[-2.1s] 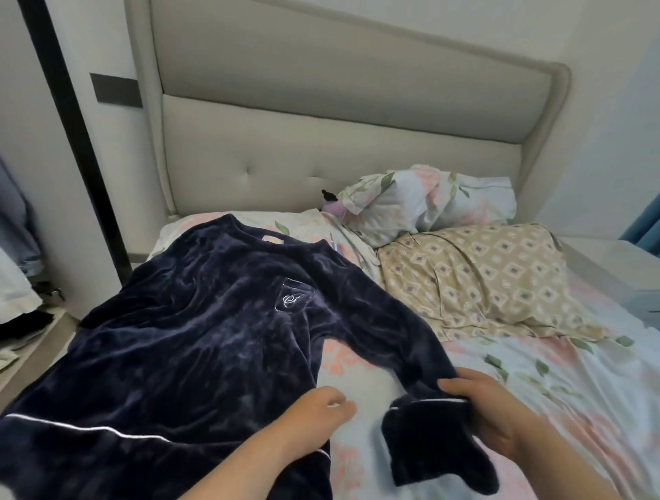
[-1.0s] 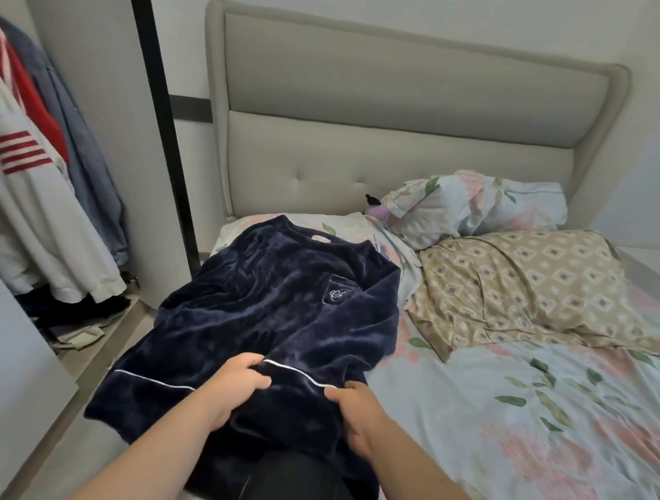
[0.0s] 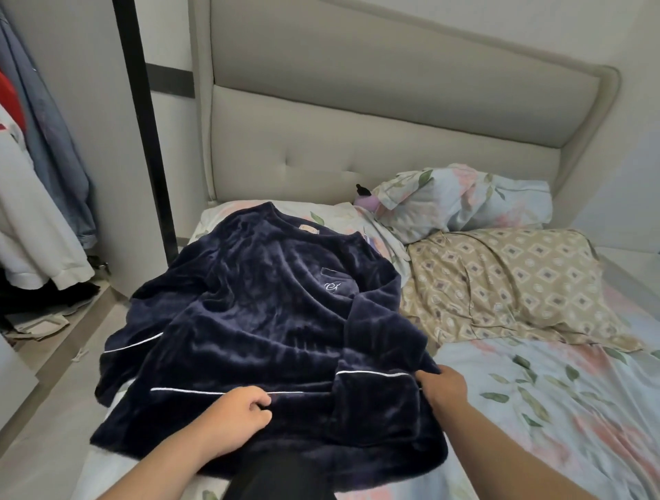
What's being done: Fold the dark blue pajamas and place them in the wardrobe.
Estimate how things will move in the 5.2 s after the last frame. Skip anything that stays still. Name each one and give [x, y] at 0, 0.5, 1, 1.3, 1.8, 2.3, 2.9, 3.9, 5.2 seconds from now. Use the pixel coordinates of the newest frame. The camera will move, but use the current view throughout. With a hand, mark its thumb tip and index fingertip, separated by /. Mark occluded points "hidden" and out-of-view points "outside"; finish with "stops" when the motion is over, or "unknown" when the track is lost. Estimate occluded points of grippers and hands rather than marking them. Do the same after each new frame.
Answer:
dark blue velvet pajama top: [274, 328] [280, 335] [275, 349] [259, 341] [260, 324] [257, 322] [225, 315] [243, 316] [279, 336]
left hand: [269, 411]/[272, 405] [153, 433]/[158, 411] [118, 461]/[132, 471] [119, 429]/[110, 455] [114, 362]/[125, 375] [85, 348]/[87, 345] [105, 372]/[119, 356] [47, 363]/[39, 361] [135, 420]/[130, 391]
right hand: [418, 381]/[416, 380] [399, 422]/[400, 404] [425, 444]/[422, 412] [300, 382]/[300, 364] [150, 361]/[157, 334] [157, 356]/[158, 366] [146, 350]/[144, 345] [165, 341]/[167, 331] [213, 410]/[211, 382]

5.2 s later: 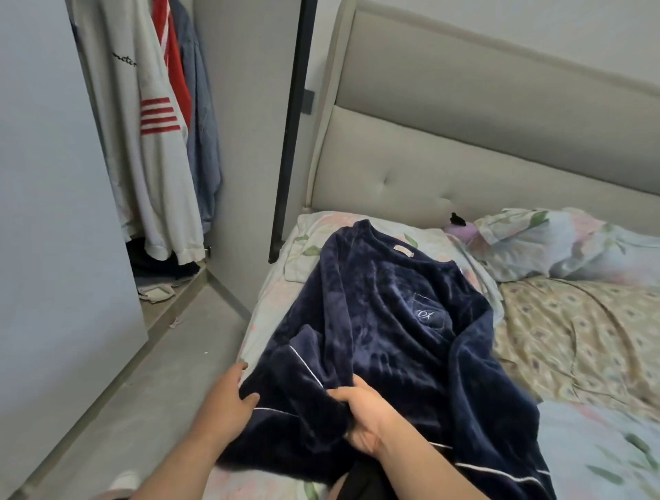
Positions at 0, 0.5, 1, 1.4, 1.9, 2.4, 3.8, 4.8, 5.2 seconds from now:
dark blue velvet pajama top: [387, 350] [386, 360] [388, 354] [391, 355] [385, 359] [364, 361] [342, 333] [353, 341] [353, 358]
left hand: [254, 396]/[249, 368] [253, 393]/[260, 395] [260, 369]/[277, 392] [262, 373]/[281, 387] [311, 345]/[304, 346] [248, 311]/[239, 312] [271, 294]/[275, 295] [265, 298]/[264, 309] [258, 323]/[252, 332]
right hand: [325, 406]/[321, 379] [314, 413]/[316, 375] [283, 394]/[293, 404] [285, 419]/[287, 414] [289, 464]/[302, 461] [277, 427]/[283, 433] [314, 256]/[318, 259] [291, 331]/[288, 322] [199, 426]/[249, 410]

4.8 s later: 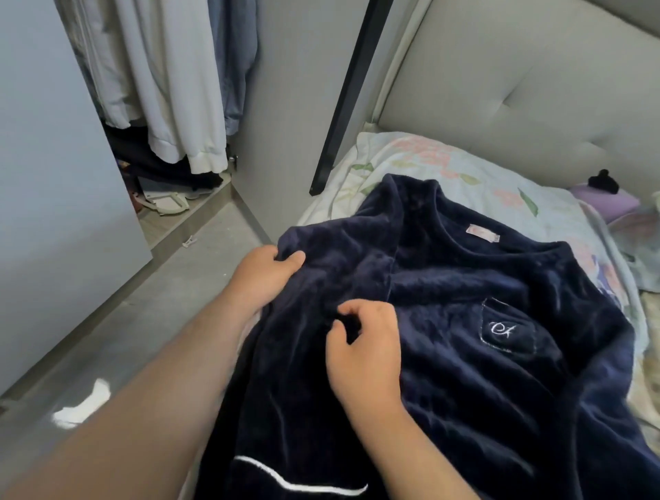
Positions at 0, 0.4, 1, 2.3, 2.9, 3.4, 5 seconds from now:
dark blue velvet pajama top: [433, 361] [432, 394] [498, 409] outside outside hidden outside
left hand: [301, 253]/[295, 268] [284, 289]/[274, 300] [335, 245]/[351, 247] outside unknown
right hand: [335, 322]/[334, 310] [162, 470]/[252, 432] [384, 440]/[373, 420] outside unknown

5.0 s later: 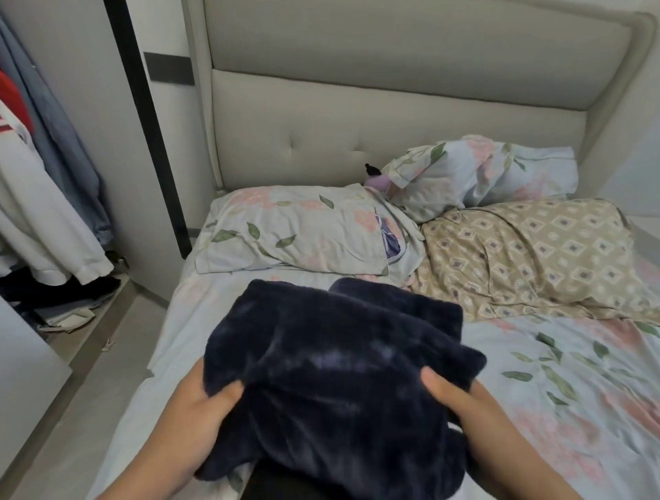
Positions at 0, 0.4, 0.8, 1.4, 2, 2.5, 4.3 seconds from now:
dark blue velvet pajama top: [340, 376] [320, 365] [318, 359] [322, 369] [329, 367] [221, 339] outside
left hand: [254, 373]/[247, 338] [257, 325]/[262, 324] [285, 395]/[286, 375] [276, 369]/[252, 371] [305, 348]/[293, 360] [162, 333]/[182, 331] outside
right hand: [421, 371]/[405, 351] [404, 309]/[371, 329] [353, 399]/[364, 366] [373, 363]/[371, 364] [359, 362]/[351, 376] [263, 324]/[253, 333] outside

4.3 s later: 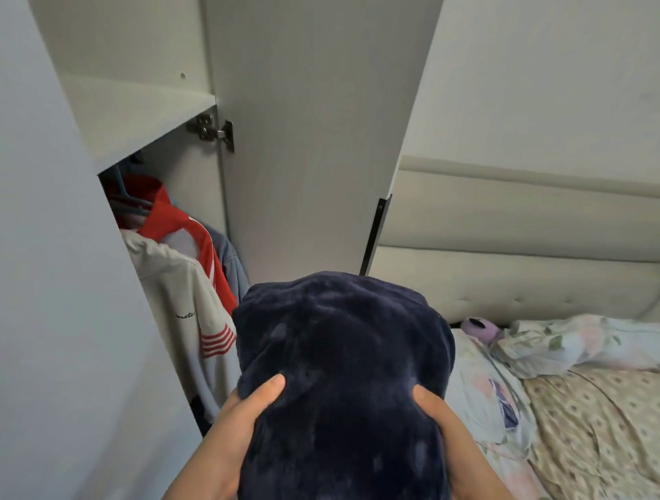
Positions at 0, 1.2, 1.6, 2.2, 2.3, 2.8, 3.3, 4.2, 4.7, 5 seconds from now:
dark blue velvet pajama top: [345, 392] hidden hidden outside outside outside outside outside outside outside

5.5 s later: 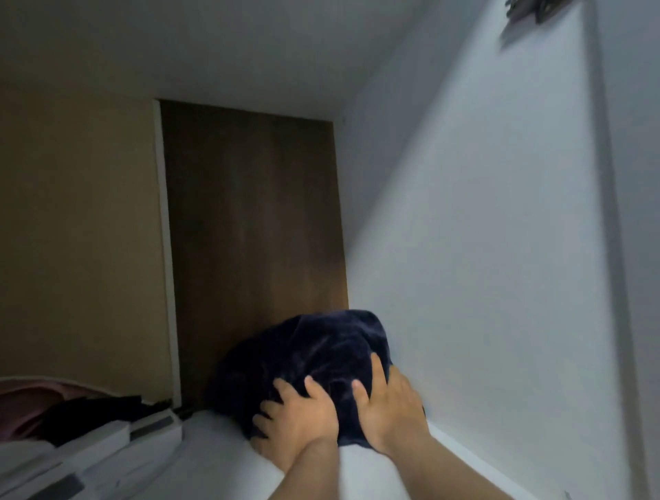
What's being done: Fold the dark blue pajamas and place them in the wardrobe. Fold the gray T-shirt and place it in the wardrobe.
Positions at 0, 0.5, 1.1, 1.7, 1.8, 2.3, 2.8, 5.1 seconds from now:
dark blue velvet pajama top: [309, 366] [297, 442] [297, 442] [297, 442] [297, 442] hidden hidden hidden
left hand: [307, 378]/[278, 380] [353, 450]/[283, 440] outside unknown
right hand: [356, 379]/[376, 351] [381, 437]/[404, 405] outside unknown

